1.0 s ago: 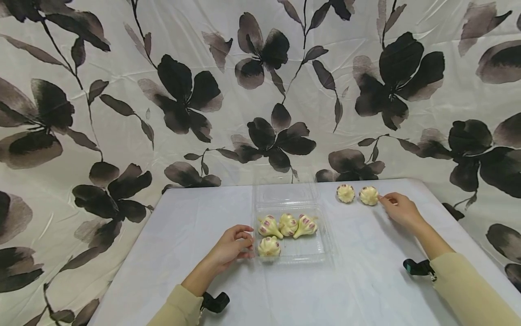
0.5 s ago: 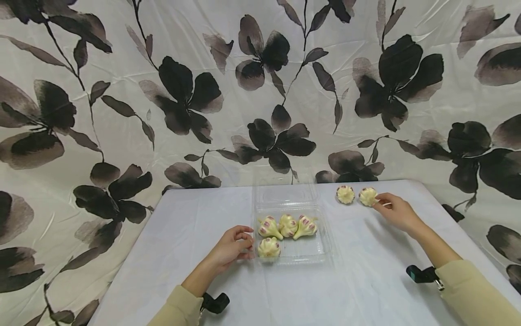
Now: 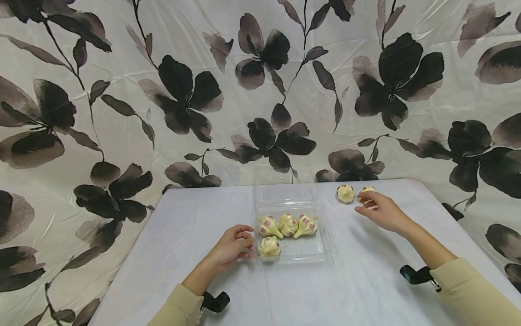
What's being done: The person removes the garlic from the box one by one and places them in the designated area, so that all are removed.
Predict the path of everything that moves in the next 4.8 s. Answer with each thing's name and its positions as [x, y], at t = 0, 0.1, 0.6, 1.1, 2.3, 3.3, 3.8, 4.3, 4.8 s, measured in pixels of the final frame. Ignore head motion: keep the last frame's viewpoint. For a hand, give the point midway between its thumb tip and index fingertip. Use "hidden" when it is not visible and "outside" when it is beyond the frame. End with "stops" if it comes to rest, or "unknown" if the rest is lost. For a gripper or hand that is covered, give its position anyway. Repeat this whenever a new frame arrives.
white and purple garlic bulb: [307, 225] [307, 225] [307, 225] [307, 225] [307, 236] [300, 242] stops
right hand: [343, 201] [340, 203] [321, 209] [305, 214] [293, 229] [288, 239] [287, 238] [290, 239] [287, 234]

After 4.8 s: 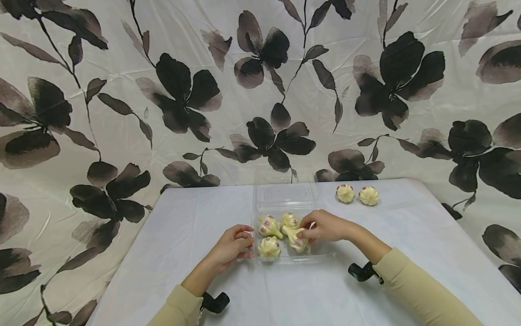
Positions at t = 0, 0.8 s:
white and purple garlic bulb: [298, 240] [306, 226]
right hand: [287, 235] [297, 218]

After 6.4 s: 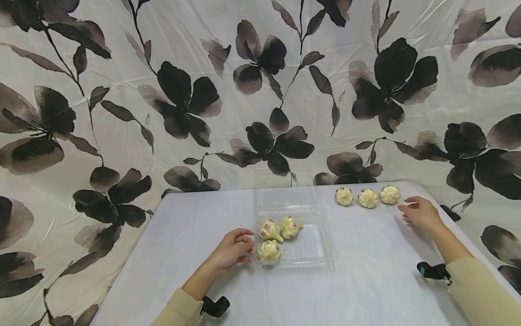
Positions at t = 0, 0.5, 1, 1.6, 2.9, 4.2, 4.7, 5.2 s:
white and purple garlic bulb: [269, 252] [269, 252] [269, 252] [269, 252] [269, 252] [267, 251] [269, 251] [281, 241]

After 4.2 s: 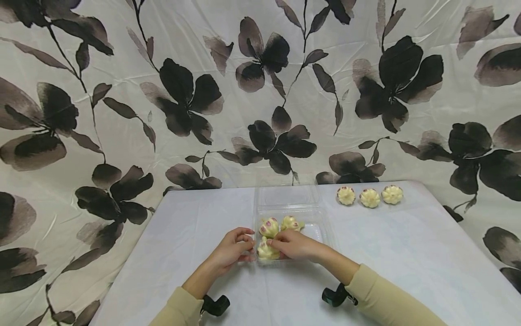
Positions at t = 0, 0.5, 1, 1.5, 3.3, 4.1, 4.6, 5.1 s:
white and purple garlic bulb: [269, 250] [270, 249] [282, 240] [308, 226] hidden hidden [351, 221] [351, 221]
right hand: [260, 246] [261, 246] [273, 235] [298, 222] unknown

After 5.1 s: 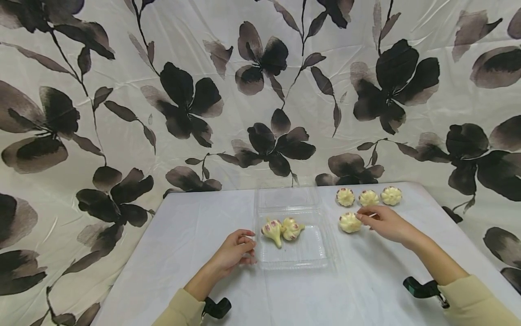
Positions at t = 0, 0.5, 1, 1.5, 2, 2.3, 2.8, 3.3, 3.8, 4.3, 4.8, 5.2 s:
white and purple garlic bulb: [291, 229] [291, 229] [291, 229] [291, 229] [291, 229] [291, 229] [290, 234] [290, 241] [288, 244] [286, 247] [289, 242] [295, 233]

